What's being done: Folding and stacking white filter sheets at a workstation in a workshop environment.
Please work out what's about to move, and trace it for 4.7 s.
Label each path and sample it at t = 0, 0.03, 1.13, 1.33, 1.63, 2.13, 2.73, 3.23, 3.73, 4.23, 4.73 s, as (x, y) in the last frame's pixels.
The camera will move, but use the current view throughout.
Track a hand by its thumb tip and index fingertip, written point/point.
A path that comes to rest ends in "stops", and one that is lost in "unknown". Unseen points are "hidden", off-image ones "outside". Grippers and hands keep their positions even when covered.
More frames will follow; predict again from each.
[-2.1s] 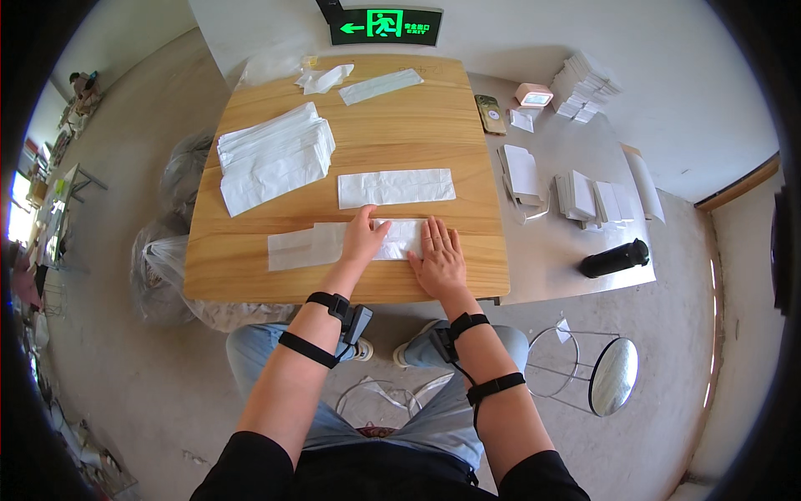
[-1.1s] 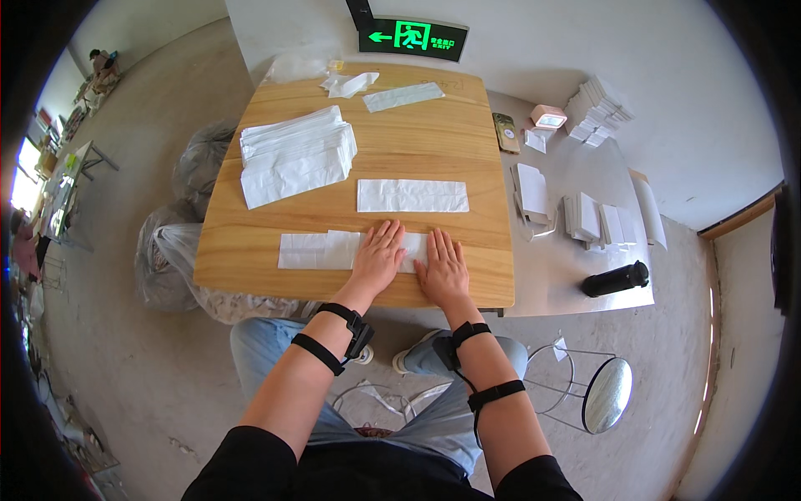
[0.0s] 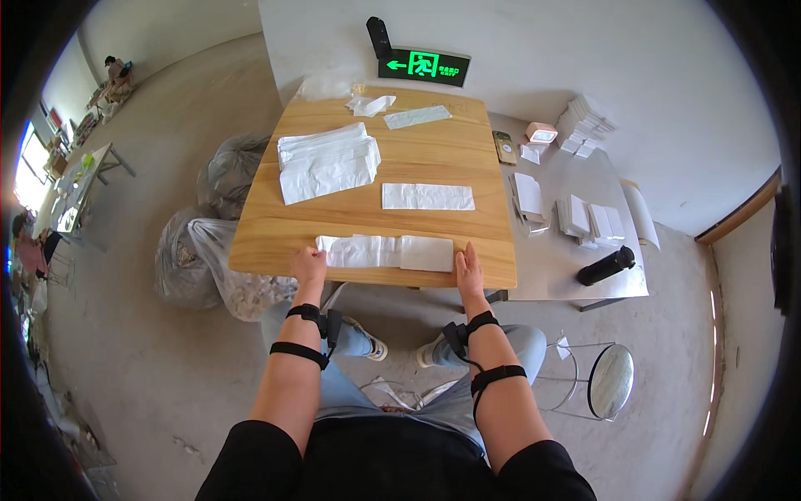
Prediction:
white filter sheet: (386, 252) (386, 252) hidden hidden hidden hidden (393, 253) (386, 253) (396, 249) (425, 253) (423, 257)
white filter sheet: (347, 250) (346, 249) (445, 252) (449, 254) (449, 255) (461, 252) stops
left hand: (324, 253)/(315, 253) (327, 250)/(317, 251) (385, 266)/(391, 235) (393, 267)/(402, 244) (401, 269)/(406, 249) (402, 267)/(402, 250) (396, 260)/(394, 258) (359, 246)/(356, 246) (384, 242)/(384, 237) (444, 264)/(443, 250) (449, 267)/(448, 249)
right hand: (459, 254)/(469, 242) (459, 254)/(469, 243) (489, 251)/(494, 240) (496, 257)/(503, 247) (499, 264)/(508, 254) (448, 262)/(459, 240) unknown

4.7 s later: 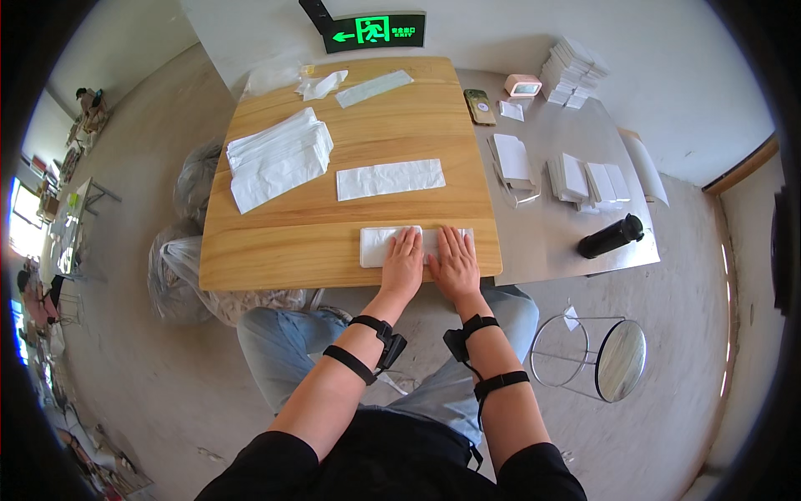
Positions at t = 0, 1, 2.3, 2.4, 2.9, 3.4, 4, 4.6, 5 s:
white filter sheet: hidden (391, 180) (370, 219) (362, 231) (368, 247) (367, 246) (376, 245) (382, 239) (376, 241)
left hand: (422, 254)/(418, 234) (373, 237)/(371, 225) (320, 227)/(320, 224) (308, 238)/(311, 233) (315, 254)/(317, 248) (403, 261)/(405, 247) (420, 262)/(417, 250) (421, 250)/(420, 244) (420, 248)/(416, 247)
right hand: (432, 256)/(444, 230) (394, 259)/(402, 229) (420, 212)/(421, 210) (415, 229)/(421, 224) (416, 245)/(431, 237) (418, 249)/(427, 238) (433, 249)/(440, 238) (435, 242)/(443, 234) (428, 250)/(437, 234)

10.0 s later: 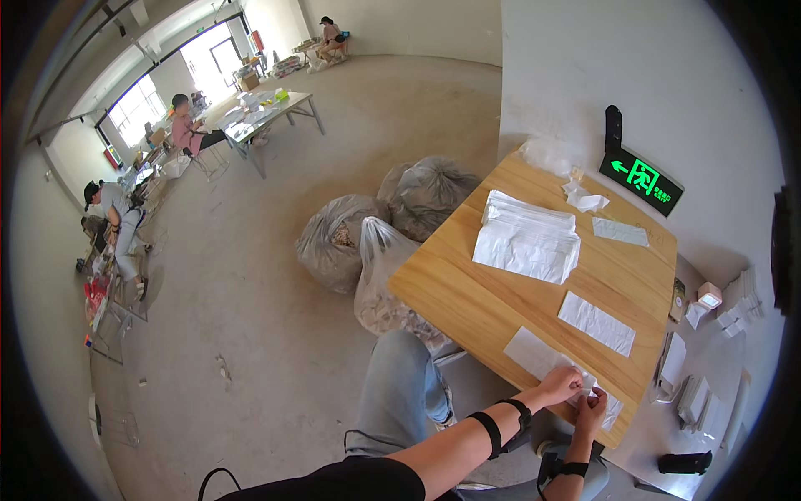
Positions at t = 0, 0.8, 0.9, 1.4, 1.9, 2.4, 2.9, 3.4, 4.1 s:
white filter sheet: (547, 361) (547, 357) (547, 357) (548, 357) (549, 357) (551, 359) (513, 319) (508, 314) (508, 314)
left hand: (578, 388)/(576, 386) (578, 384)/(575, 382) (578, 385)/(576, 382) (579, 385)/(576, 382) (582, 385)/(578, 383) (570, 358)/(572, 357) (500, 298)/(498, 294) (543, 370)/(555, 348) (540, 371)/(553, 350)

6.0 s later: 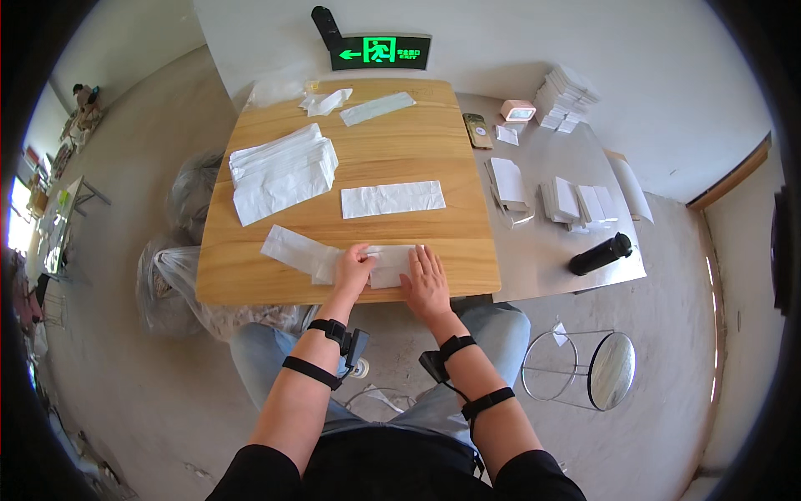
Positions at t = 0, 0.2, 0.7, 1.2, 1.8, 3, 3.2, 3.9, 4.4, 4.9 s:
white filter sheet: (325, 269) (325, 269) (325, 269) (325, 269) (325, 269) (325, 269) (325, 269) (325, 269) (351, 261) (394, 262)
white filter sheet: (302, 252) (302, 252) (302, 252) (295, 249) (308, 255) (423, 258) (426, 258) (460, 260) stops
left hand: (374, 257)/(368, 246) (373, 252)/(366, 239) (385, 262)/(379, 241) (323, 246)/(311, 235) (304, 235)/(298, 235) (355, 276)/(369, 260) (356, 276)/(370, 262) (356, 275)/(368, 262) (341, 261)/(338, 252) (405, 272)/(410, 252)
right hand: (403, 276)/(412, 253) (405, 268)/(416, 241) (403, 268)/(415, 241) (423, 253)/(434, 231) (402, 245)/(405, 238) (466, 258)/(473, 247) (469, 263)/(479, 253) unknown

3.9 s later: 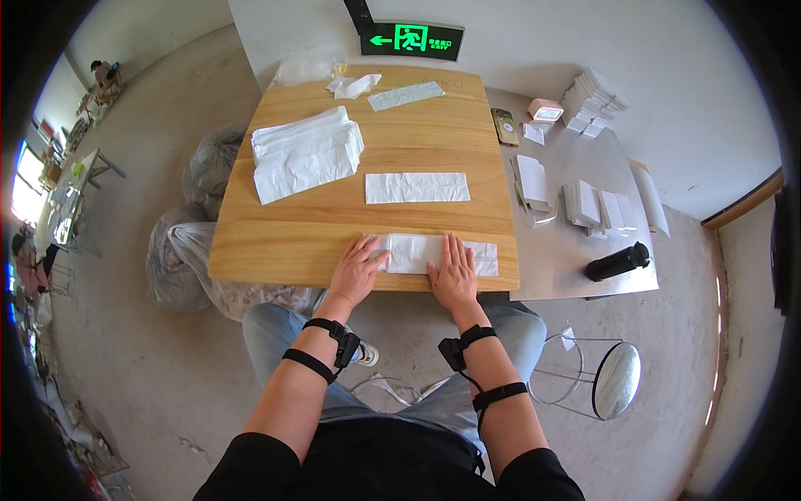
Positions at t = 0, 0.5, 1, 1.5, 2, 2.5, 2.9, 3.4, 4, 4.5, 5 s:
white filter sheet: (382, 252) (376, 250) (417, 254) (413, 255) (413, 255) (413, 255) (413, 255) (413, 255) (413, 255) hidden hidden
white filter sheet: hidden hidden (419, 187) (419, 187) (419, 187) (418, 189) (419, 187) (421, 181) (393, 246) (391, 252) (388, 253)
left hand: (375, 265)/(388, 253) (361, 249)/(359, 240) (425, 265)/(431, 246) (422, 267)/(426, 246) (408, 261)/(406, 239) (371, 196)/(364, 192) (371, 193)/(366, 194) (402, 186)/(401, 186) (340, 243)/(343, 233) (336, 250)/(335, 240) (424, 268)/(429, 256)

